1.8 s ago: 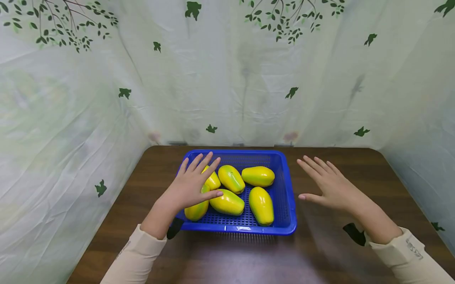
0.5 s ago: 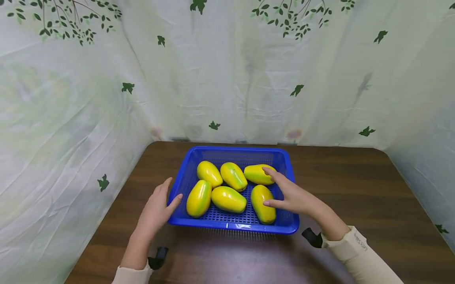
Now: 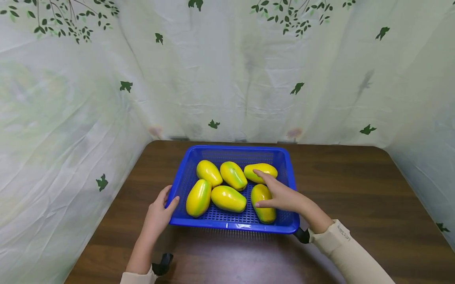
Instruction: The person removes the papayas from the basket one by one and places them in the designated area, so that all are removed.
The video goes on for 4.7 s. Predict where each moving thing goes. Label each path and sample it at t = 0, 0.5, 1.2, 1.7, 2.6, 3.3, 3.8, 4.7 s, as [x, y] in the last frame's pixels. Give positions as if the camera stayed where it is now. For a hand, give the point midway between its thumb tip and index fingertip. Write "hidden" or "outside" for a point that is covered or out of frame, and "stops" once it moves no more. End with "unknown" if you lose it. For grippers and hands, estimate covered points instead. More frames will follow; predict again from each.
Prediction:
yellow-green papaya: [263, 204] [260, 204] [257, 205] [257, 198] [287, 175] [308, 171] [304, 176] [301, 177]
right hand: [247, 186] [244, 194] [243, 201] [244, 193] [281, 170] [303, 165] [297, 170] [297, 171]

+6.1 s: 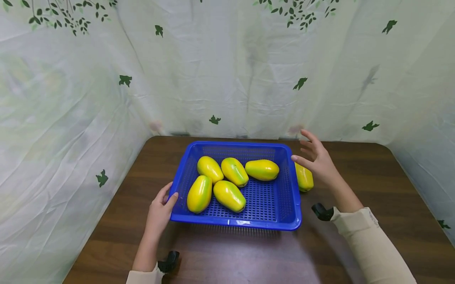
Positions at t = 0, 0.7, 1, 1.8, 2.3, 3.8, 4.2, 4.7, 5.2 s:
yellow-green papaya: [262, 170] [262, 170] [262, 170] [261, 169] [255, 171] [253, 164] [254, 158] [268, 147] [292, 145]
right hand: [291, 143] [262, 140] [256, 146] [248, 159] [247, 168] [247, 161] [248, 157] [264, 147] [288, 145]

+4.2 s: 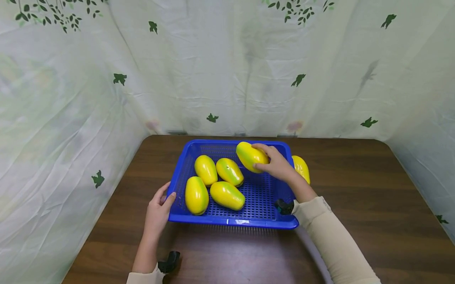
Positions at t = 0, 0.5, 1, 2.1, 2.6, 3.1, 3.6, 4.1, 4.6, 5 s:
yellow-green papaya: [252, 157] [266, 146] [290, 143] [321, 170] [321, 174] stops
right hand: [246, 155] [262, 146] [287, 143] [319, 168] [317, 172] [318, 171] [319, 166] [313, 154] [294, 142] [270, 140]

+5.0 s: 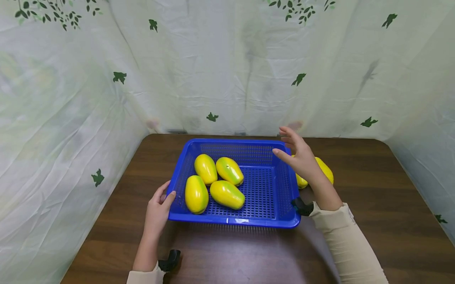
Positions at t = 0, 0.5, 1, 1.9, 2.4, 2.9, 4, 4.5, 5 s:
yellow-green papaya: [227, 195] [227, 195] [227, 195] [227, 195] [226, 194] [228, 193] [234, 163] [257, 149] [290, 143]
right hand: [270, 139] [243, 146] [223, 161] [219, 183] [218, 191] [220, 189] [230, 159] [256, 146] [290, 141]

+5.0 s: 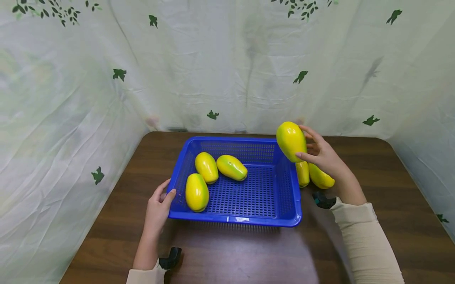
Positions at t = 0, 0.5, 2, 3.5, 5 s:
yellow-green papaya: [291, 142] [330, 150] [343, 173] stops
right hand: [291, 140] [331, 148] [341, 167] [320, 136] [223, 154]

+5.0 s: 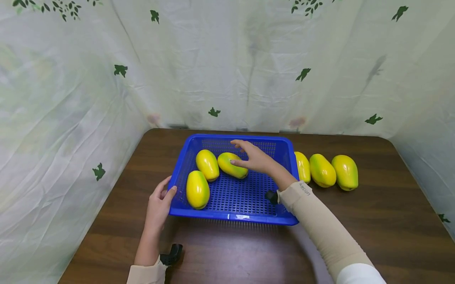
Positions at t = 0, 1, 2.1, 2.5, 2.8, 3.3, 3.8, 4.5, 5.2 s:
yellow-green papaya: [232, 166] [232, 165] [232, 169] [230, 160] [231, 154] [242, 144] [267, 138] [302, 160] [313, 185]
right hand: [225, 151] [224, 167] [227, 167] [226, 158] [229, 152] [242, 144] [270, 140] [305, 161] [316, 187]

